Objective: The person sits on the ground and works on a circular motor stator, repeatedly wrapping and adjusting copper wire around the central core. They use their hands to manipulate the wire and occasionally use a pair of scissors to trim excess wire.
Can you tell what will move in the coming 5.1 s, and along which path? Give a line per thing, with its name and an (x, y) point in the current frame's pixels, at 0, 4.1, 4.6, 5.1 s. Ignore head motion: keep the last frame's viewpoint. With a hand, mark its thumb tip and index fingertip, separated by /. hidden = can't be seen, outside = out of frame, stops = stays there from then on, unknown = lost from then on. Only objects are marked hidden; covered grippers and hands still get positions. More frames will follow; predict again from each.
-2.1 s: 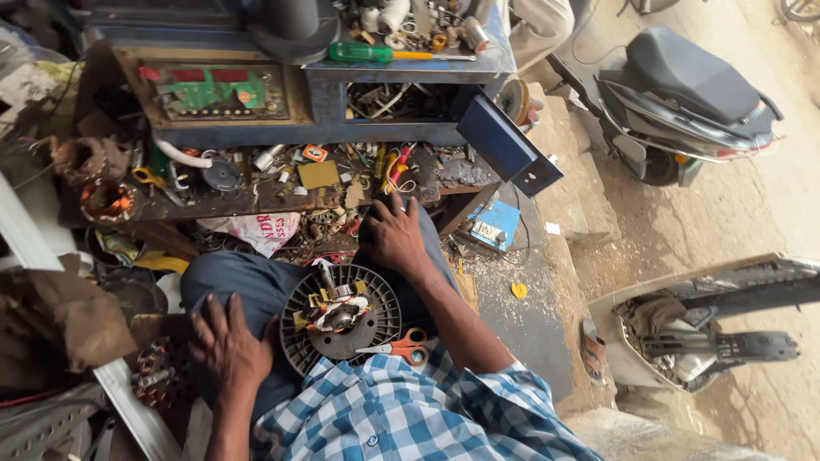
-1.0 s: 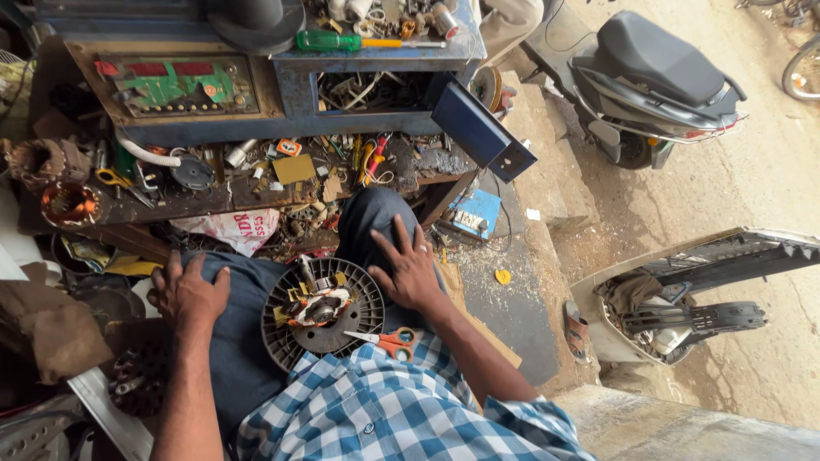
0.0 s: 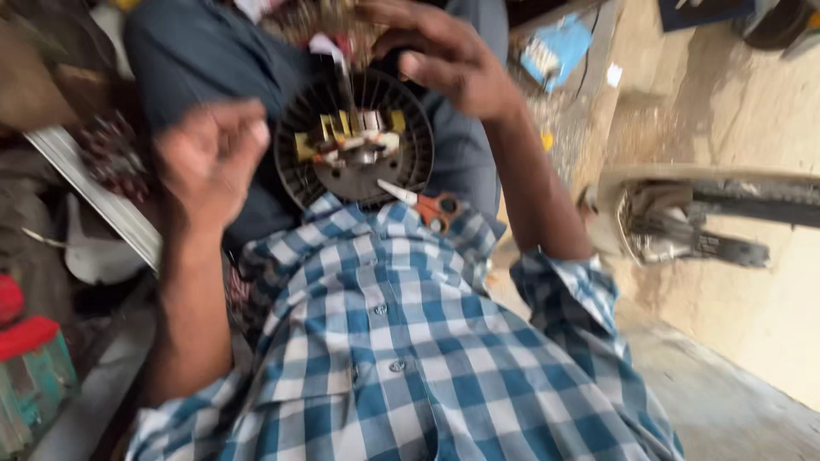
left hand: (262, 121)/(256, 102) (394, 78)/(378, 72) (365, 110)/(353, 113) (362, 155)/(350, 159)
right hand: (397, 68)/(372, 27) (439, 65)/(432, 61) (399, 51)/(394, 53) (399, 74)/(389, 68)

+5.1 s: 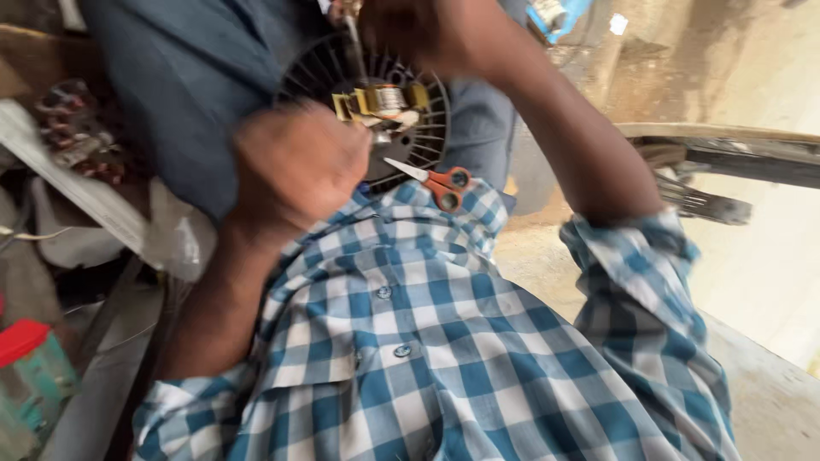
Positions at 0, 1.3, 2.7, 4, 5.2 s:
left hand: (358, 142)/(344, 146) (389, 79)/(364, 66) (411, 44)/(402, 28) (383, 58)/(379, 43) outside
right hand: (394, 45)/(382, 40) outside (429, 134)/(419, 128) (423, 183)/(409, 167) outside

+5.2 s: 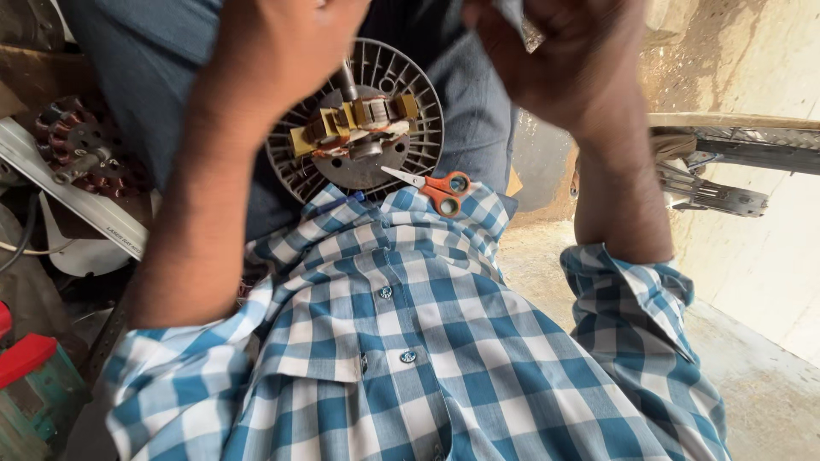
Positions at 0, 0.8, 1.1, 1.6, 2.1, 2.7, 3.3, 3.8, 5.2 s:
thin copper wire: hidden (307, 35) hidden hidden hidden (336, 120) (328, 38) outside (336, 90)
left hand: outside/(357, 3) (384, 152)/(406, 136) (377, 160)/(343, 125) (307, 177)/(283, 150) (361, 153)/(352, 144) (386, 122)/(378, 112) (371, 73)/(374, 61) (398, 49)/(386, 35) (377, 110)/(369, 103)
right hand: (489, 14)/(480, 16) (403, 240)/(401, 231) (391, 171)/(386, 150) (417, 209)/(394, 197) unknown

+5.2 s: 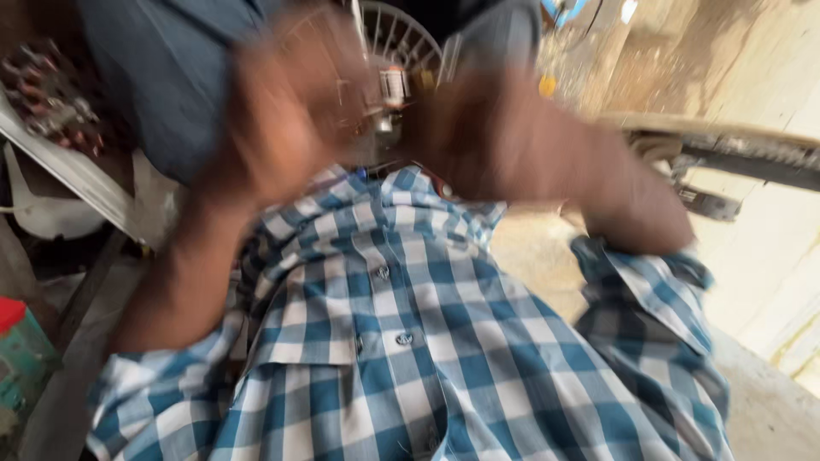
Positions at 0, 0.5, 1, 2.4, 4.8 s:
left hand: (375, 94)/(368, 86) (404, 10)/(401, 6) (469, 6)/outside (439, 21)/(410, 2) (415, 8)/(391, 2)
right hand: (400, 132)/(409, 134) (420, 137)/(413, 126) outside (466, 28)/(452, 18) outside

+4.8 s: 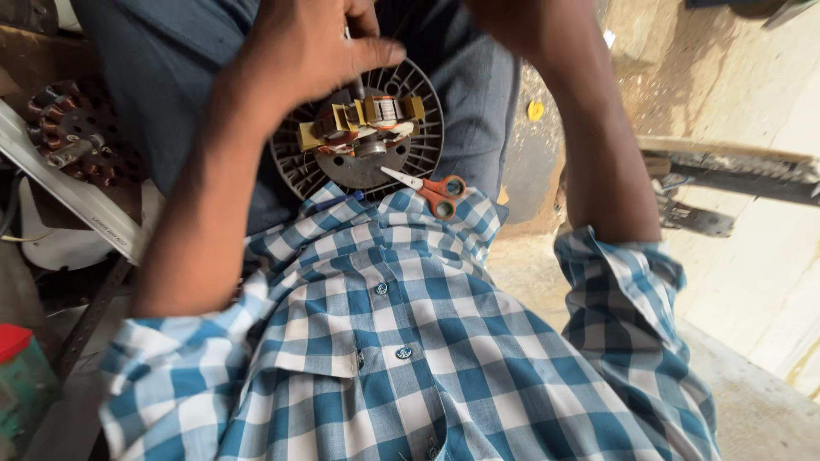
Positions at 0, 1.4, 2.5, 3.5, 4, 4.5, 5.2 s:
thin copper wire: hidden hidden (322, 91) (408, 41) hidden hidden hidden
left hand: (394, 54)/(373, 49) (363, 121)/(357, 107) (319, 85)/(299, 42) (392, 68)/(382, 52) (400, 62)/(375, 62) (365, 108)/(349, 109) (386, 62)/(369, 54)
right hand: (453, 36)/(444, 35) (380, 119)/(390, 101) (380, 99)/(351, 92) (433, 131)/(422, 118) unknown

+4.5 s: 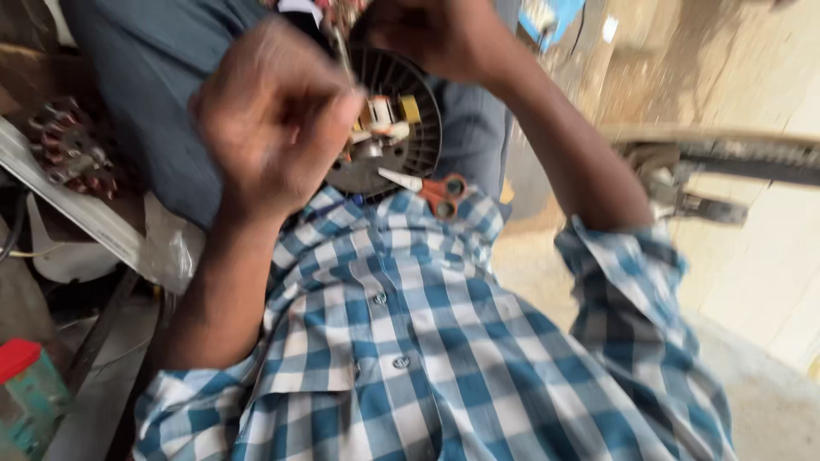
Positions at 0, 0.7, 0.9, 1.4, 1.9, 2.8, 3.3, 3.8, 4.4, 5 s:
thin copper wire: hidden hidden hidden hidden hidden hidden hidden (402, 30) (374, 74) (350, 113)
left hand: (352, 120)/(336, 121) (374, 70)/(356, 62) (361, 87)/(367, 82) (373, 79)/(366, 67) (375, 70)/(359, 64) (388, 181)/(382, 170) (373, 165)/(372, 153) (373, 81)/(361, 70) (366, 74)/(348, 65) (331, 153)/(320, 148)
right hand: (381, 30)/(375, 21) (412, 32)/(413, 36) (387, 170)/(387, 170) (422, 150)/(402, 140) (413, 59)/(407, 41) (379, 105)/(373, 99) (411, 78)/(410, 76) (427, 125)/(425, 124) unknown

